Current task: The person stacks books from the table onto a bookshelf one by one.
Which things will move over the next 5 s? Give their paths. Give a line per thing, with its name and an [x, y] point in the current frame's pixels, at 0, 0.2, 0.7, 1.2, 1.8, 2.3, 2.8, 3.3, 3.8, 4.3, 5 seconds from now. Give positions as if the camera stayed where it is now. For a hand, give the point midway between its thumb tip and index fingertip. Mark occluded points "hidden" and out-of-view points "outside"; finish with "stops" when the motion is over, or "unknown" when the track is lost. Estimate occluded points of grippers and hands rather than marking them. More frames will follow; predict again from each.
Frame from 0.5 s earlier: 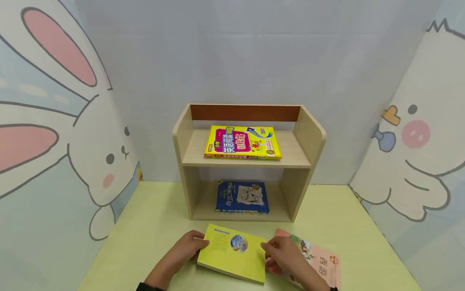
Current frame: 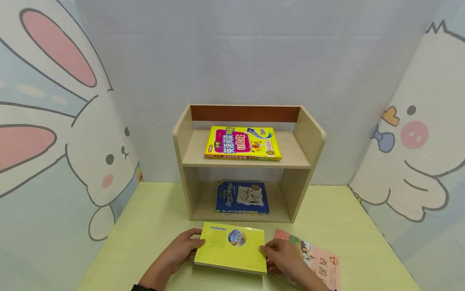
yellow book with a round blue picture: [231, 247] [231, 247] [233, 240] [239, 211] [242, 192] stops
pink illustrated book: [312, 259] [312, 259] [312, 259] [312, 259] [312, 259] [312, 259] [312, 259] [312, 259] [312, 259] [312, 259] [275, 247]
left hand: [210, 235] [209, 234] [212, 228] [217, 204] [222, 187] [225, 189] [226, 190] [225, 190] [232, 200] [250, 238] [256, 238]
right hand: [264, 248] [263, 249] [266, 241] [270, 211] [271, 191] [271, 191] [269, 193] [268, 193] [270, 212] [328, 248] [306, 246]

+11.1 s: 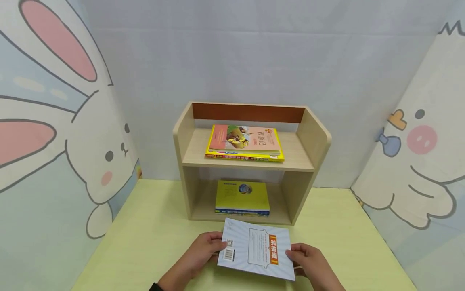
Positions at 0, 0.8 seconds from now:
light blue booklet with an orange label: [257, 249] [249, 177]
left hand: [233, 239] [211, 172]
right hand: [289, 249] [295, 175]

